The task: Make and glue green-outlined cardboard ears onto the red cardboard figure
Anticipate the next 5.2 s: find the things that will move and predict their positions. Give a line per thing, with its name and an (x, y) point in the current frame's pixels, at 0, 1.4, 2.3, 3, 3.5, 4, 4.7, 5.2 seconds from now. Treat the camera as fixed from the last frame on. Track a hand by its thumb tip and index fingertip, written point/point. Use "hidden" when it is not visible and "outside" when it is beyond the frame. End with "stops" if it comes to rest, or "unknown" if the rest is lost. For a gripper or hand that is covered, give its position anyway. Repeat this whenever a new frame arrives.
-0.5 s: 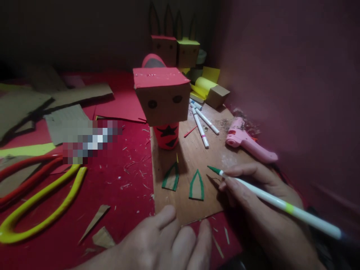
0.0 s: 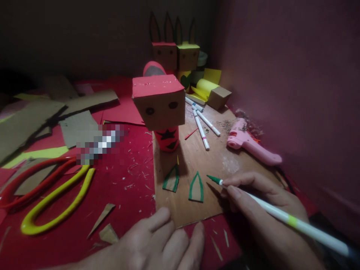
white marker with green tip: (278, 215) hidden (282, 210) (280, 255) hidden hidden (216, 174) (194, 170)
small white marker cap: hidden hidden (178, 215) (189, 226) (189, 231) hidden hidden (182, 142)
pink hot glue gun: (249, 143) (249, 143) (249, 143) (249, 143) (249, 143) (249, 143) (249, 143) (240, 136)
left hand: (189, 247)/(203, 225) (181, 224)/(196, 194) (178, 237)/(189, 205) (183, 243)/(176, 260) (187, 251)/(182, 244) unknown

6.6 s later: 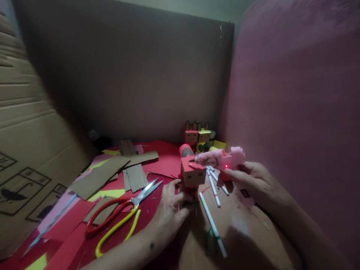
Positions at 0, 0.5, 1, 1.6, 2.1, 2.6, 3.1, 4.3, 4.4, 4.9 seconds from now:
pink hot glue gun: (225, 160) (217, 160) (217, 160) (215, 160) (216, 161) (216, 162) (217, 161) (221, 161) stops
left hand: (190, 205)/(196, 205) (193, 205)/(198, 204) (195, 205)/(198, 202) (199, 203)/(201, 201) stops
right hand: (223, 169)/(222, 183) (214, 171)/(217, 185) (214, 171)/(217, 185) (212, 171)/(216, 186) (212, 171)/(217, 187) (213, 173)/(219, 188) (213, 173)/(220, 189) (217, 173)/(224, 188) stops

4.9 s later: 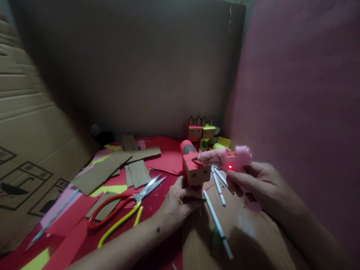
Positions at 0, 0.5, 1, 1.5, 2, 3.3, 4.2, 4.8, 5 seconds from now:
pink hot glue gun: (229, 159) (229, 159) (231, 159) (231, 158) (229, 156) (234, 156) (240, 155) stops
right hand: (225, 171)/(233, 189) (225, 171)/(232, 188) (226, 171)/(233, 188) (225, 170)/(233, 188) (225, 168)/(234, 185) (229, 170)/(240, 187) (236, 169)/(246, 186) (235, 171)/(252, 189) (235, 169)/(247, 187)

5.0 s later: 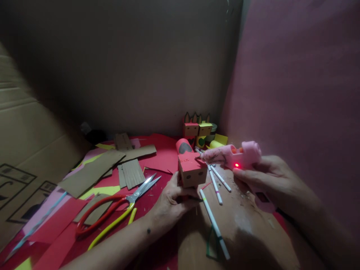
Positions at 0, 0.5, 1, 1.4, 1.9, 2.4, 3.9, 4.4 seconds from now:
pink hot glue gun: (236, 156) (241, 154) (238, 156) (241, 155) (244, 155) hidden (259, 213) (259, 213)
red box-headed cardboard figure with star: (192, 173) (191, 174) (192, 174) (192, 173) (193, 173) (192, 174) (185, 182) (185, 182)
green-outlined cardboard ear: hidden hidden hidden hidden hidden hidden (180, 209) (179, 218)
left hand: (200, 201)/(202, 201) (200, 202)/(201, 201) (200, 201)/(202, 200) (200, 202)/(203, 202) (200, 202)/(202, 202) (198, 201)/(202, 200) (178, 213)/(182, 213) (181, 224)/(184, 224)
right hand: (232, 169)/(244, 187) (235, 169)/(251, 187) (231, 170)/(246, 188) (234, 171)/(247, 187) (237, 171)/(253, 187) unknown

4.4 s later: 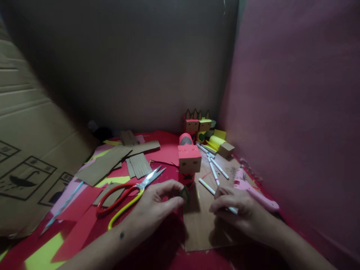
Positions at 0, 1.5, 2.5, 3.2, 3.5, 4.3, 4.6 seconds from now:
green-outlined cardboard ear: (184, 195) (182, 141) stops
left hand: (187, 199)/(189, 199) (185, 141)/(186, 146) (186, 143)/(187, 146) (185, 144)/(187, 147) (186, 145)/(187, 148) (186, 148)/(188, 151) (186, 148)/(188, 151)
right hand: (219, 209)/(212, 214) (198, 141)/(194, 133) (197, 142)/(192, 134) (197, 145)/(190, 135) stops

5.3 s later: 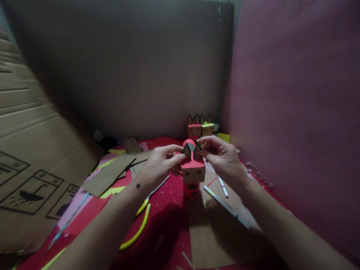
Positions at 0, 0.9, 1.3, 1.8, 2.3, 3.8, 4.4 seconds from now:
left hand: (190, 156)/(192, 156) (189, 153)/(190, 157) (187, 154)/(188, 157) (186, 155)/(188, 160) (189, 155)/(190, 158) (184, 150)/(185, 155) (190, 151)/(188, 148)
right hand: (200, 152)/(197, 145) (200, 150)/(198, 151) (200, 151)/(198, 152) (200, 150)/(198, 151) (200, 148)/(200, 150) (193, 183)/(188, 149) (188, 182)/(189, 155)

